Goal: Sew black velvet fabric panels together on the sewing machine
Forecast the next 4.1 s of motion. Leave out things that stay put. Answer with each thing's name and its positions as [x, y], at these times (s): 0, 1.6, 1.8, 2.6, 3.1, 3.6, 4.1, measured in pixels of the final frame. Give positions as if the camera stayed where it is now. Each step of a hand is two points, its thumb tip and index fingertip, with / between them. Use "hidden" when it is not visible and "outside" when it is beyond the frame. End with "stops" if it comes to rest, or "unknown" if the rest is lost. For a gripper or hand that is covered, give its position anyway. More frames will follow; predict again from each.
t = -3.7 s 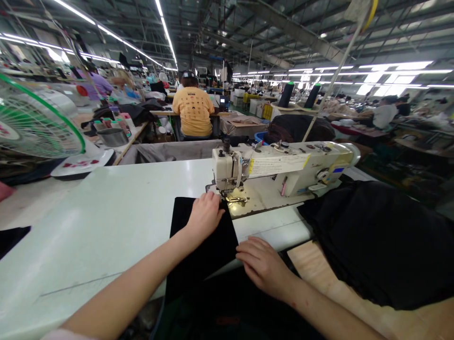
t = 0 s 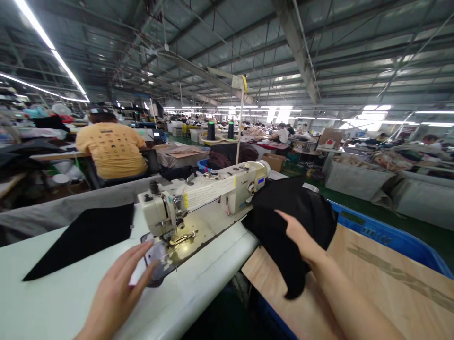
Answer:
black velvet fabric panel: hidden outside outside [148, 336] [163, 305] [163, 292] [160, 297]

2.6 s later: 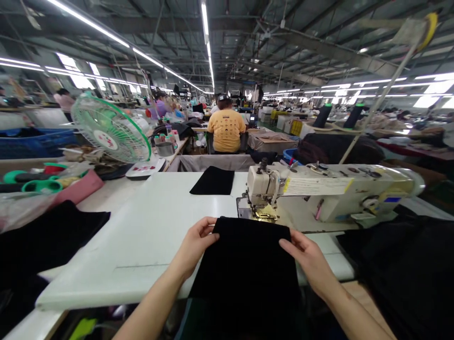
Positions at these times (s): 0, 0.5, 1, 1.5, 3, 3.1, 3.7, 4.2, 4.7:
black velvet fabric panel: [248, 263] [262, 252] [263, 242] [263, 244] [244, 249] [235, 264] [241, 261] [240, 251] [238, 224]
left hand: [221, 236]/[222, 227] [225, 227]/[224, 228] [226, 221]/[223, 220] [226, 219]/[222, 220] unknown
right hand: [279, 240]/[274, 234] [303, 233]/[297, 227] [304, 234]/[302, 231] [305, 230]/[302, 226] [283, 272]/[286, 266] [274, 285]/[276, 275] [276, 282]/[270, 286] [276, 279]/[266, 278] [269, 258]/[259, 252]

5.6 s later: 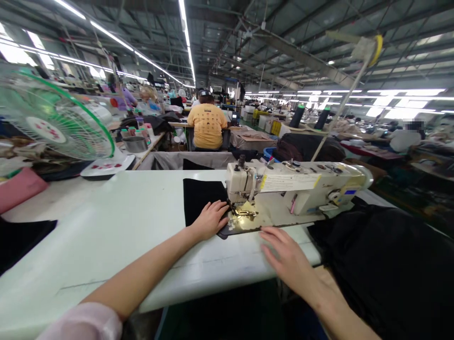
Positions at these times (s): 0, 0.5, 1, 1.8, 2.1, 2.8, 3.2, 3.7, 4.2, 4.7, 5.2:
black velvet fabric panel: [204, 198] [187, 197] [189, 188] [191, 193] stops
black velvet fabric panel: hidden hidden [399, 250] [284, 292] [272, 268] [243, 255] [250, 269] [236, 272] [227, 274] [221, 246] [223, 258]
left hand: [228, 218]/[231, 208] [214, 200]/[216, 201] [223, 196]/[217, 188] [272, 264]/[289, 250] [260, 242]/[264, 237] [241, 221]/[239, 216] [238, 217]/[230, 231] unknown
right hand: [267, 243]/[259, 234] [370, 263]/[372, 264] [410, 252]/[406, 255] [291, 295]/[285, 259] [274, 282]/[275, 246] [265, 263]/[272, 236] [271, 262]/[258, 255] unknown

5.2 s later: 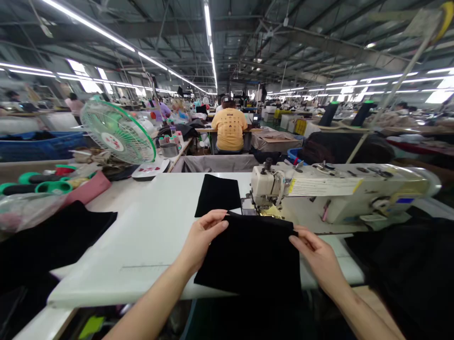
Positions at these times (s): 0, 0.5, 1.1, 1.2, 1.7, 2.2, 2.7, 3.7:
black velvet fabric panel: [252, 257] [258, 250] [264, 245] [265, 246] [274, 248] [240, 271] [245, 255] [244, 222]
left hand: [228, 223]/[228, 218] [228, 216]/[224, 214] [227, 214]/[218, 212] [228, 215]/[216, 211] [229, 223]/[217, 217] [251, 211]/[252, 210] [254, 214]/[256, 212] [261, 257]/[267, 254]
right hand: [292, 236]/[290, 236] [299, 233]/[296, 228] [303, 231]/[300, 228] [303, 230]/[300, 227] [308, 228]/[310, 228] [278, 293]/[273, 294] [282, 280]/[276, 282] [275, 255]/[263, 247]

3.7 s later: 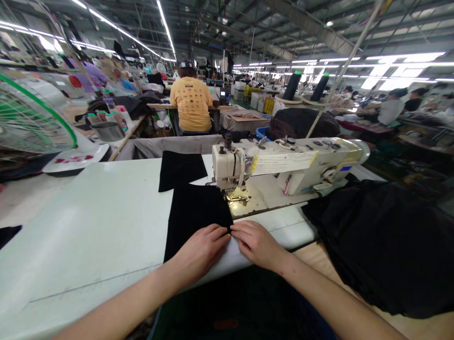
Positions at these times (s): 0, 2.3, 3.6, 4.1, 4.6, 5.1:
black velvet fabric panel: [196, 217] [176, 180] stops
black velvet fabric panel: hidden [315, 305] [219, 252] [221, 240] [223, 244] [224, 237]
left hand: [225, 246]/[231, 241] [275, 241]/[264, 242] [185, 274]/[178, 285] [199, 214]/[198, 213] [183, 215]/[184, 215] [175, 209]/[176, 212]
right hand: [239, 240]/[227, 235] [318, 236]/[303, 242] [262, 254]/[254, 250] [248, 217]/[252, 218] [263, 218]/[265, 215] [267, 219]/[269, 218]

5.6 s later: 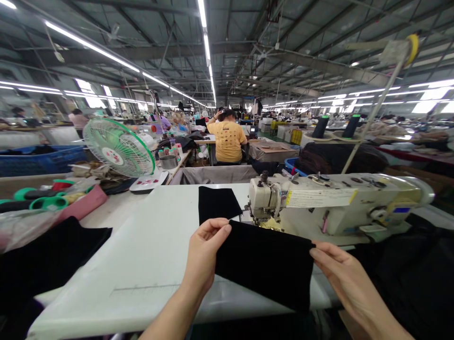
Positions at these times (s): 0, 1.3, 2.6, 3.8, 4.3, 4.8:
black velvet fabric panel: [265, 262] [233, 254] [241, 274] [227, 210] [214, 195] [214, 195]
left hand: [230, 227]/[226, 226] [217, 210]/[201, 211] [258, 243]/[257, 233] [251, 232]/[252, 219] [238, 229]/[242, 226] [244, 231]/[246, 228]
right hand: [310, 249]/[309, 250] [296, 291]/[298, 283] [285, 302]/[274, 300] [278, 261]/[269, 248] unknown

